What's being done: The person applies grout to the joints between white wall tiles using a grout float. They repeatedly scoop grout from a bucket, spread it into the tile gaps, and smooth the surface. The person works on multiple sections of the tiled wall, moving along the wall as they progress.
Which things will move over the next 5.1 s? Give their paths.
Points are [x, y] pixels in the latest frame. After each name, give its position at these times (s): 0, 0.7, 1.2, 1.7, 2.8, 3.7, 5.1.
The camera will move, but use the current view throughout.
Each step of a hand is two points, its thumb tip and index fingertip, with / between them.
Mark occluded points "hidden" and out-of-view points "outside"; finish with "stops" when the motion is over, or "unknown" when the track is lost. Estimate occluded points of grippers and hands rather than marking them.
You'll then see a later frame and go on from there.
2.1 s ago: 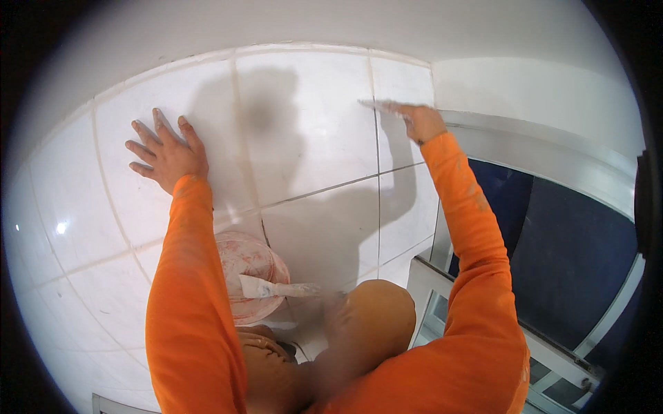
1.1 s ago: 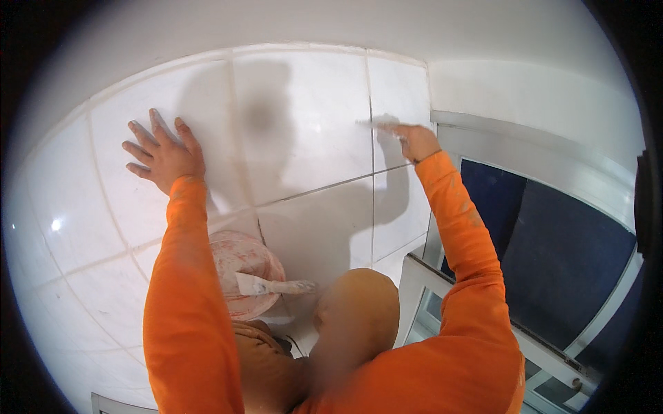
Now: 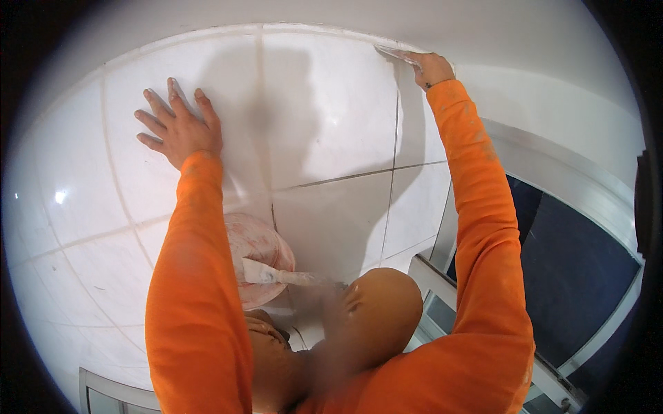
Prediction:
grout-stained red spreader: [396, 55] [421, 112] [414, 58] [408, 89] [424, 62] [403, 54] [378, 81]
right hand: [419, 69]/[402, 55] [422, 122]/[419, 106] [419, 79]/[414, 53] [423, 108]/[407, 89] [422, 62]/[424, 54] [408, 64]/[401, 51] [371, 101]/[371, 90]

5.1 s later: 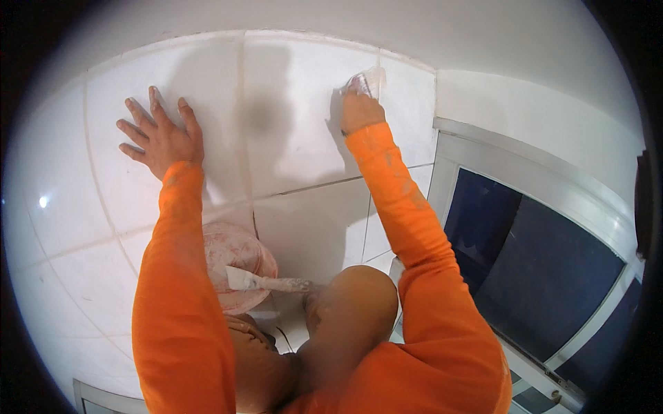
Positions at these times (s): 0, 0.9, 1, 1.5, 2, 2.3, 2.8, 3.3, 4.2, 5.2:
grout-stained red spreader: [357, 87] [385, 157] [402, 130] [346, 103] [374, 73] [383, 158] [400, 119] [372, 131] [380, 99] [396, 136]
right hand: [350, 106]/[350, 95] [399, 161]/[382, 142] [401, 142]/[395, 119] [338, 121]/[346, 103] [391, 82]/[373, 72] [397, 163]/[379, 150] [405, 128]/[404, 113] [385, 152]/[370, 136] [401, 115]/[384, 97] [415, 147]/[391, 136]

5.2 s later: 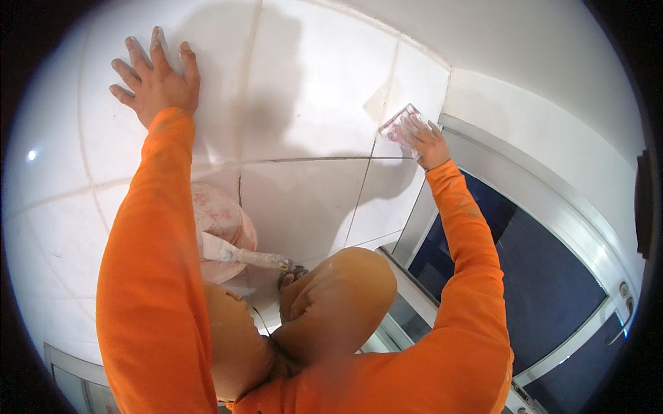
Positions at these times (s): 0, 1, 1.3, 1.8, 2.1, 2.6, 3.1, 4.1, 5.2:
grout-stained red spreader: [403, 126] [394, 115] [399, 142] [402, 60] [381, 122] [402, 118] [382, 147] [363, 175] [284, 227]
right hand: [419, 142]/[399, 125] [408, 139]/[387, 121] [403, 156]/[390, 139] [419, 81]/[403, 57] [396, 144]/[372, 120] [415, 140]/[405, 116] [395, 164]/[375, 148] [368, 190]/[351, 166] [292, 249]/[287, 231]

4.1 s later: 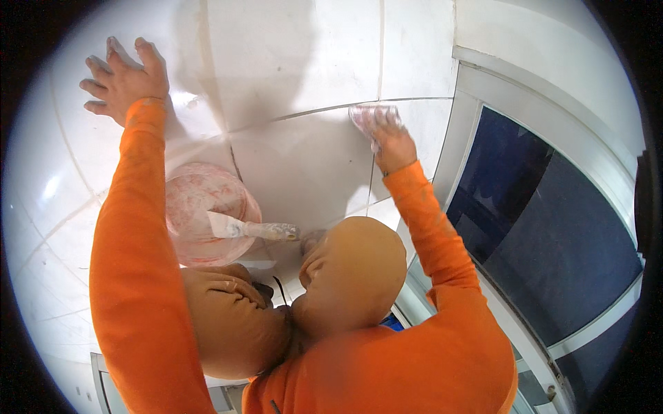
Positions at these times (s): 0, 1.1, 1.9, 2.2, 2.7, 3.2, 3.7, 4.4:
grout-stained red spreader: [374, 122] [277, 194] [162, 307] [198, 324] [307, 289] [273, 272] [313, 258] [314, 239]
putty knife with grout-covered handle: [249, 229] [255, 222] [283, 245] [304, 253] [373, 240] [324, 242] [331, 240] [355, 225]
left hand: [142, 43]/[109, 38] [200, 202]/[209, 169] [167, 323]/[146, 298] [208, 344]/[175, 311] [309, 299]/[305, 278] [271, 307]/[268, 255] [318, 283]/[305, 258] [307, 268]/[295, 248]
right hand: [383, 138]/[358, 115] [292, 217]/[285, 198] [322, 265]/[317, 272] [335, 270]/[339, 282] [376, 263]/[400, 274] [346, 263]/[360, 275] [346, 259]/[366, 268] [363, 250]/[384, 250]

